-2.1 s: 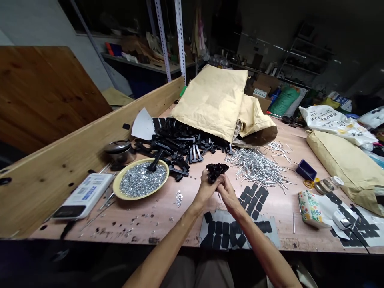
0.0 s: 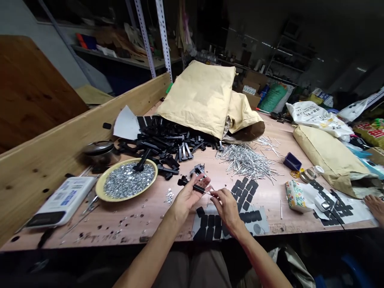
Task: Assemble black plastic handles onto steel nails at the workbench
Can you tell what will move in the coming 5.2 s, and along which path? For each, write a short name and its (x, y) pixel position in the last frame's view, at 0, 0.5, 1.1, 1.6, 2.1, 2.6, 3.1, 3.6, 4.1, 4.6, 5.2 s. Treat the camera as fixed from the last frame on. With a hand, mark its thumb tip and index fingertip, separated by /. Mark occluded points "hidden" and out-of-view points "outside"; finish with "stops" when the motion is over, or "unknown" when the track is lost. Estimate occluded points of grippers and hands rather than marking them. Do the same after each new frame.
black plastic handle with nail: (196, 188) (183, 212) (163, 250) (140, 261) (152, 222) (156, 223) (165, 224) (182, 217) (197, 212) (205, 210) (212, 207)
left hand: (196, 173)/(203, 171) (221, 205)/(222, 203) (177, 216)/(179, 210) (156, 220)/(162, 213) (159, 213)/(170, 206) (160, 221)/(174, 208) (168, 224)/(181, 216) (179, 222)/(188, 212) (197, 215)/(204, 211) (205, 214)/(211, 210) (206, 214)/(212, 207)
right hand: (212, 196)/(209, 195) (223, 201)/(221, 205) (197, 195)/(194, 198) (175, 191)/(172, 193) (161, 199)/(164, 204) (165, 210)/(167, 210) (173, 217)/(175, 218) (184, 213)/(186, 216) (203, 210)/(201, 211) (212, 209)/(209, 211) (212, 205)/(212, 212)

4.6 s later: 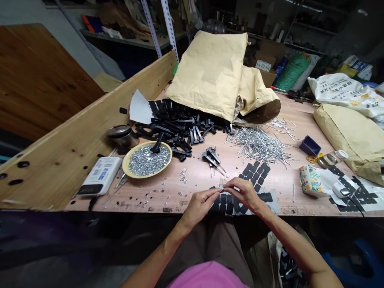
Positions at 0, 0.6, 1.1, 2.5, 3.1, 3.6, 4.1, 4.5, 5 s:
black plastic handle with nail: (218, 190) (225, 188) (230, 186) hidden hidden (256, 184) (290, 194) hidden hidden
left hand: (218, 194)/(224, 191) (219, 193)/(224, 188) (226, 181)/(228, 180) (218, 186)/(214, 182) (211, 187)/(208, 183) (211, 183)/(211, 178) (221, 166)/(223, 169) (223, 168)/(225, 171) (187, 172)/(188, 174)
right hand: (225, 189)/(222, 191) (224, 186)/(225, 192) (231, 181)/(228, 187) (264, 172)/(263, 174) (261, 175)/(260, 180) (257, 180)/(258, 185) (287, 194)/(285, 197) (305, 229)/(302, 220) (196, 169)/(193, 170)

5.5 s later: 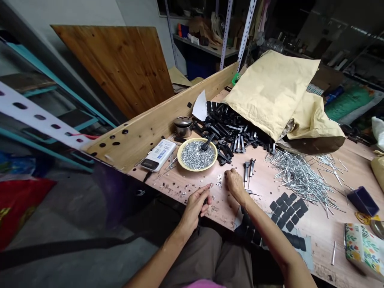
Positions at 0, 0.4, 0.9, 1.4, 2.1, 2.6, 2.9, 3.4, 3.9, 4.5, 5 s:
black plastic handle with nail: (203, 205) (207, 201) (220, 194) (226, 194) (235, 207) (249, 217) (257, 223) (271, 232) (302, 213) hidden hidden
black plastic handle with nail: hidden hidden hidden hidden (241, 189) (241, 189) (241, 189) (241, 189) (238, 191) (264, 202) (259, 205)
left hand: (212, 190)/(213, 184) (217, 190)/(219, 186) (229, 188)/(231, 184) (235, 193)/(235, 186) (243, 209)/(245, 209) (243, 212)/(250, 206) (253, 214)/(254, 214) (279, 211)/(276, 208) (255, 198)/(255, 199) (277, 208)/(279, 209) (272, 205)/(274, 205)
right hand: (228, 176)/(226, 177) (232, 176)/(227, 175) (230, 179)/(236, 176) (238, 185)/(241, 185) (247, 204)/(241, 205) (252, 206)/(246, 207) (257, 203)/(255, 213) (272, 215)/(265, 213) (300, 210)/(296, 212) (296, 214)/(289, 219) (298, 207)/(296, 211)

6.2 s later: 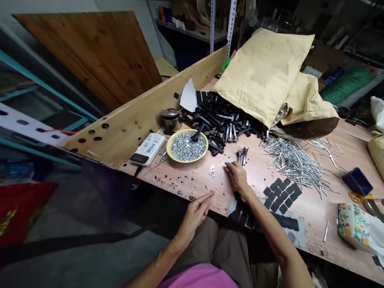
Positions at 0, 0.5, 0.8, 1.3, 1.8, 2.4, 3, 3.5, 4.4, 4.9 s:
black plastic handle with nail: (203, 203) (201, 184) (211, 183) (222, 188) (230, 201) (236, 212) (243, 217) (251, 209) hidden hidden
left hand: (213, 198)/(212, 192) (209, 181)/(210, 176) (217, 182)/(219, 176) (226, 191)/(230, 185) (232, 204)/(237, 197) (238, 216)/(243, 215) (243, 217)/(243, 224) (242, 210)/(250, 207) (244, 173)/(240, 171) (237, 165)/(236, 166)
right hand: (225, 168)/(223, 167) (222, 163)/(221, 165) (222, 174)/(220, 178) (233, 184)/(229, 186) (239, 201)/(234, 200) (243, 216)/(239, 214) (250, 223)/(241, 220) (255, 210)/(250, 211) (288, 190)/(283, 189) (293, 192)/(289, 190)

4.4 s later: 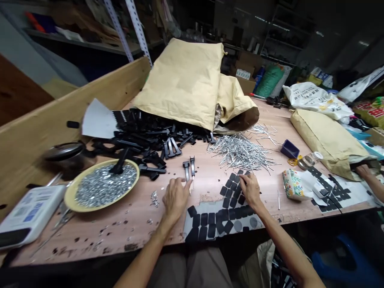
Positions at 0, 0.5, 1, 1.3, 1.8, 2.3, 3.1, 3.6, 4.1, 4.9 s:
black plastic handle with nail: hidden hidden hidden hidden (239, 188) (279, 211) hidden hidden hidden hidden
black plastic handle with nail: (187, 171) (182, 169) (193, 209) (197, 212) (198, 227) (198, 243) (127, 281) (124, 254) (137, 243) (172, 222)
left hand: (191, 181)/(188, 180) (182, 175)/(183, 176) (203, 187)/(197, 178) (206, 194)/(200, 181) (205, 204)/(210, 197) (211, 212)/(207, 217) (143, 224)/(147, 228) (138, 209)/(145, 208) (150, 206)/(165, 198) (180, 221)/(183, 217)
right hand: (239, 178)/(236, 178) (248, 176)/(245, 175) (240, 190)/(238, 192) (239, 185)/(236, 189) (238, 186)/(238, 189) (274, 211)/(271, 211) (166, 184)/(166, 187) (161, 184)/(160, 187) (154, 195)/(159, 201) (179, 215)/(179, 216)

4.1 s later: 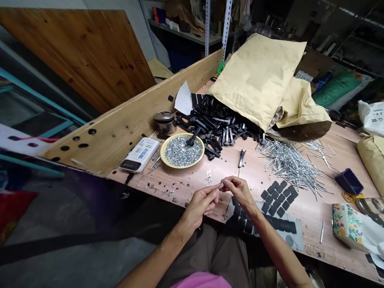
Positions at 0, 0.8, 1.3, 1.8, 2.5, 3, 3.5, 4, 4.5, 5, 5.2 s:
black plastic handle with nail: (204, 213) (231, 210) (236, 212) (244, 215) (256, 220) (288, 203) hidden hidden hidden (302, 227) outside
black plastic handle with nail: (242, 158) (242, 158) (242, 158) (242, 158) (242, 158) (242, 158) (256, 162) (250, 195) (252, 198) (244, 207) (233, 213)
left hand: (222, 189)/(224, 185) (238, 212)/(239, 209) (242, 216)/(240, 216) (239, 210)/(245, 208) (263, 197)/(258, 190) (244, 171)/(236, 167) (257, 169)/(252, 168) (265, 181)/(259, 179) (267, 186)/(260, 185) (261, 196)/(254, 192) (248, 199)/(243, 196)
right hand: (222, 180)/(221, 185) (242, 208)/(235, 206) (248, 215)/(238, 211) (246, 207)/(242, 208) (258, 206)/(250, 202) (290, 197)/(285, 197) (292, 193)/(289, 195) (279, 206)/(277, 210) (283, 200)/(279, 206) (299, 220)/(295, 223) outside

